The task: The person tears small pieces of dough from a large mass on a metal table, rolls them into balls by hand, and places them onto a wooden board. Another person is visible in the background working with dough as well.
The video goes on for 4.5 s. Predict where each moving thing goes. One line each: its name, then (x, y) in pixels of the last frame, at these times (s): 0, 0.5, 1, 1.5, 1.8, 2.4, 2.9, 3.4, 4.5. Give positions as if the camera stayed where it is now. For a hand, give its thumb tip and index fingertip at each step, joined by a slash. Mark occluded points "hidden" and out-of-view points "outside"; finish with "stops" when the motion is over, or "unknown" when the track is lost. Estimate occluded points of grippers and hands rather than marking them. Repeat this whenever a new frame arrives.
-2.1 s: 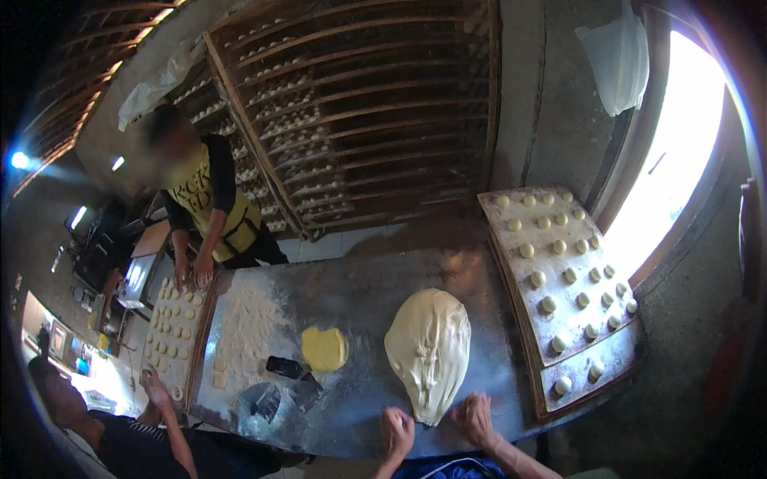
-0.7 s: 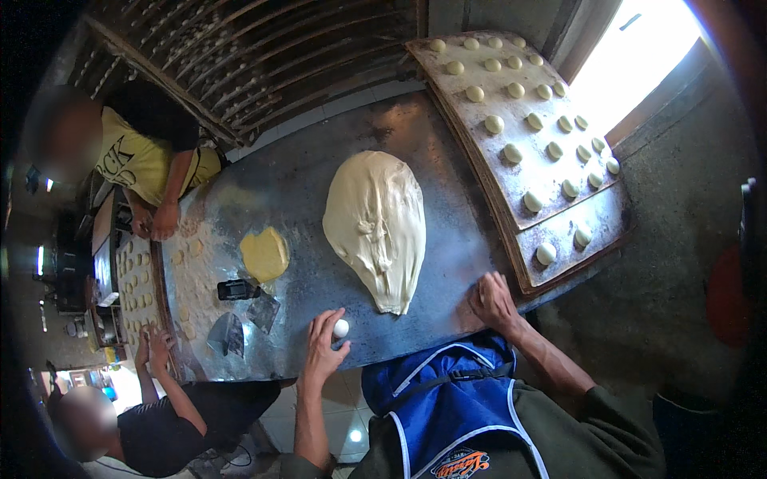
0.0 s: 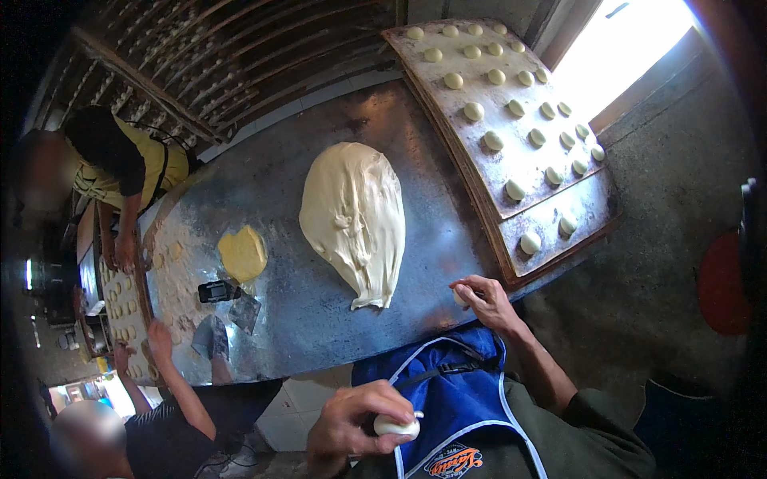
large dough mass: (354, 219) (354, 219) (354, 219) (354, 219) (354, 219) (354, 219) (354, 219) (354, 219) (365, 232)
wooden board full of dough balls: (505, 113) (505, 113) (505, 113) (505, 113) (505, 113) (505, 113) (505, 113) (507, 104) (505, 89)
small dough ball: (397, 426) (346, 358) (322, 318) (341, 309) (324, 323) (441, 255) (593, 216) stops
small dough ball: (463, 295) hidden hidden hidden hidden (484, 298) (612, 206) stops
left hand: (393, 427)/(389, 397) (338, 296)/(327, 300) (329, 308)/(318, 307) (336, 298)/(328, 302) (330, 312)/(320, 313) (432, 276)/(446, 242) (574, 233)/(584, 192) (469, 191)/(451, 173) (402, 302)/(370, 295)
right hand: (456, 297)/(456, 287) (412, 286)/(422, 273) (437, 282)/(445, 270) (429, 268)/(435, 264) (440, 271)/(447, 265) (486, 298)/(485, 279) (607, 196)/(628, 186) (569, 172)/(567, 172) (517, 270)/(508, 252)

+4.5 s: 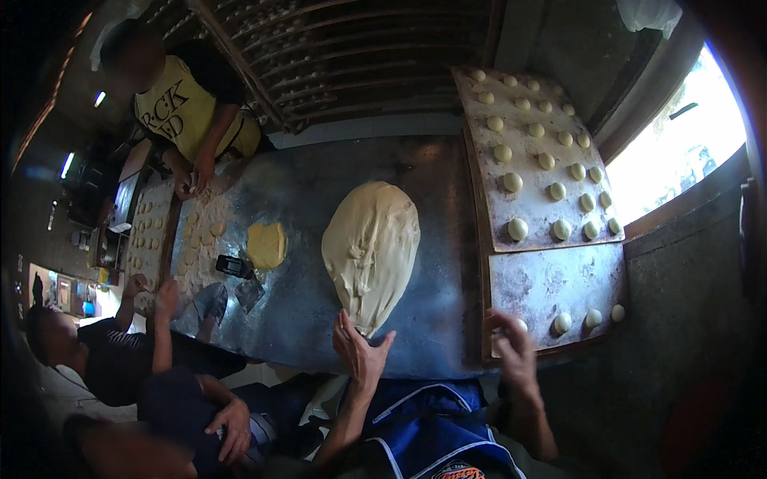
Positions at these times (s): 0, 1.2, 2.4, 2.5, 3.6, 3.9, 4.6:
small dough ball: hidden hidden (303, 311) (299, 302) (308, 314) (301, 312) (336, 331)
small dough ball: hidden (319, 319) (436, 330) (435, 330) hidden hidden (387, 333)
left hand: (383, 327)/(355, 309) (365, 345)/(362, 343) (319, 308)/(309, 306) (312, 299)/(302, 296) (315, 311)/(307, 308) (306, 330)/(289, 298) (341, 337)/(339, 315)
right hand: (498, 333)/(494, 313) (312, 326)/(309, 316) (418, 316)/(429, 310) (427, 309)/(438, 303) (420, 309)/(429, 304) (429, 313)/(433, 310) (381, 336)/(387, 329)

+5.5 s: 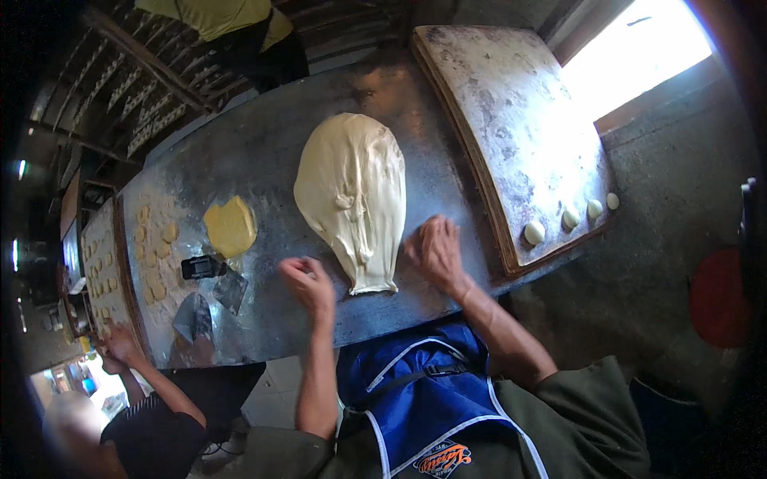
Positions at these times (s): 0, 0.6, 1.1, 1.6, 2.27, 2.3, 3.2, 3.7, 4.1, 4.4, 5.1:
small dough ball: (312, 290) (289, 282) (305, 304) (513, 135) (510, 142) stops
small dough ball: hidden hidden hidden (513, 223) (523, 189) stops
small dough ball: hidden hidden hidden hidden hidden hidden hidden (449, 378) (303, 291) (319, 303) (315, 301)
small dough ball: hidden hidden hidden hidden hidden hidden (420, 372) (341, 305) (444, 260) (444, 266) (445, 279)
left hand: (313, 264)/(303, 266) (297, 272)/(290, 274) (307, 304)/(305, 296) (507, 151)/(517, 114) (384, 285)/(349, 271) (383, 279)/(354, 267) (383, 266)/(390, 272) (452, 379)/(449, 368) (310, 274)/(280, 262) (325, 299)/(313, 295) (320, 294)/(311, 295)
right hand: (412, 244)/(428, 232) (436, 242)/(443, 236) (445, 277)/(450, 273) (505, 238)/(537, 189) (462, 273)/(476, 231) (450, 280)/(458, 240) (418, 392)/(404, 375) (328, 310)/(344, 310) (436, 251)/(442, 225) (448, 285)/(448, 273) (427, 280)/(438, 267)

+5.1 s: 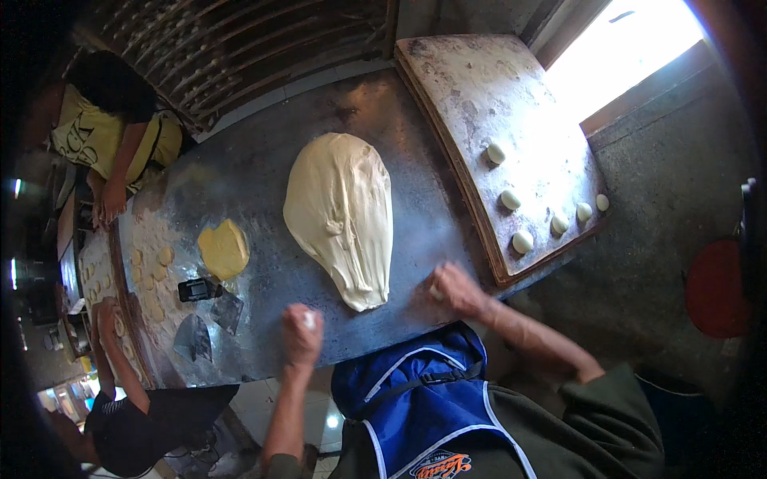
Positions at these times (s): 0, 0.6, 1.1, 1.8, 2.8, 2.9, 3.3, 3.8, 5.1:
small dough ball: (309, 320) (318, 317) (291, 317) (531, 148) stops
small dough ball: (436, 291) hidden hidden (472, 283) (547, 186) stops
small dough ball: hidden hidden hidden hidden hidden hidden hidden (319, 319) (430, 271)
left hand: (314, 313)/(306, 314) (323, 308)/(314, 311) (300, 311)/(292, 312) (520, 164)/(540, 118) (358, 299)/(353, 284) (372, 323)/(360, 305) (368, 277)/(377, 288) (370, 333)/(366, 326) (299, 289)/(292, 291)
right hand: (418, 294)/(428, 281) (404, 299)/(416, 285) (430, 260)/(438, 252) (471, 286)/(472, 255) (376, 303)/(367, 313) (359, 295)/(350, 311) (378, 337)/(389, 337) (303, 310)/(321, 318) (416, 272)/(424, 263)

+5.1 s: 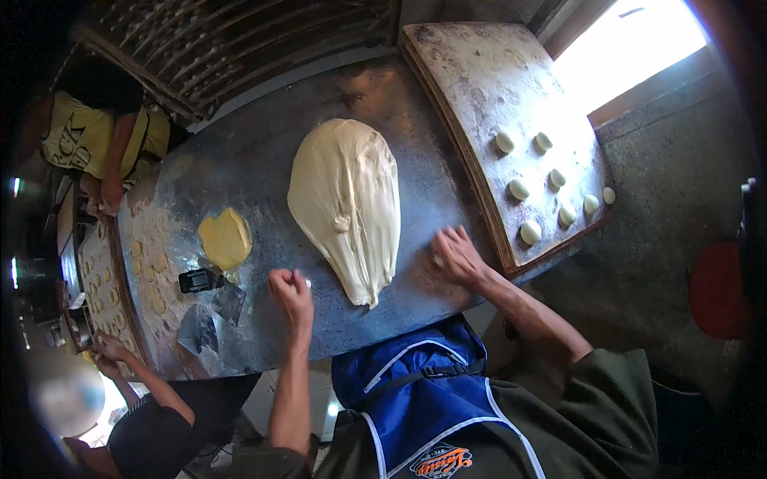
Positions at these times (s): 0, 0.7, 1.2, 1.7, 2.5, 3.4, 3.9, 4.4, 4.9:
small dough ball: (301, 284) (295, 284) (302, 308) (304, 324) (355, 453) (326, 308) (286, 296) (305, 318) (477, 183)
small dough ball: (439, 260) (450, 270) (458, 277) (464, 278) (442, 295) (429, 273) (447, 275) (466, 277) (487, 279)
left hand: (304, 276)/(297, 278) (306, 279)/(297, 280) (317, 310)/(298, 296) (308, 330)/(311, 315) (383, 466)/(358, 438) (326, 297)/(317, 300) (293, 283)/(285, 285) (316, 314)/(304, 306) (464, 205)/(492, 179)
right hand: (424, 261)/(433, 251) (415, 241)/(430, 236) (453, 275)/(462, 270) (462, 288)/(463, 267) (437, 299)/(435, 284) (414, 276)/(426, 268) (444, 246)/(452, 242) (457, 270)/(463, 269) (481, 280)/(482, 259)

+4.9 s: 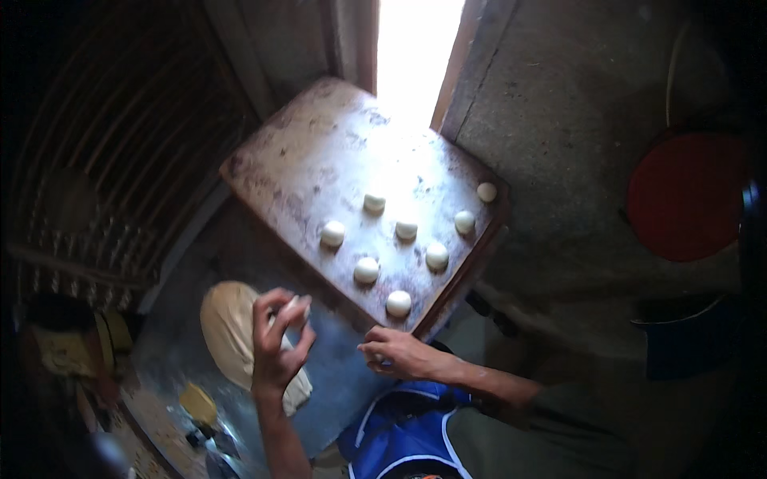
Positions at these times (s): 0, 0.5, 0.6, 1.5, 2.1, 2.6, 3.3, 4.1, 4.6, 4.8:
large dough mass: (237, 335) (237, 335) (237, 335) (242, 361) stops
small dough ball: (298, 311) (400, 180) stops
small dough ball: (383, 360) (430, 206) stops
small dough ball: hidden hidden hidden hidden hidden (346, 477) (264, 425) (276, 418) (271, 436) (278, 436)
small dough ball: hidden hidden hidden hidden (359, 449) (300, 411) (353, 352) (361, 353) (366, 354) hidden
left hand: (305, 329)/(305, 304) (378, 246)/(356, 202) (350, 298)/(324, 272) (307, 406)/(332, 396) (309, 375)/(322, 377) (347, 478)/(349, 470) (264, 419)/(257, 424) (275, 407)/(269, 413) (275, 427)/(268, 431) (286, 428)/(273, 430)
right hand: (375, 366)/(363, 350) (416, 248)/(442, 203) (396, 281)/(416, 238) (320, 390)/(322, 397) (358, 462)/(350, 456) (288, 412)/(298, 412) (343, 356)/(343, 336) (326, 371)/(327, 358) (356, 355)/(356, 347) (349, 366)/(348, 360)

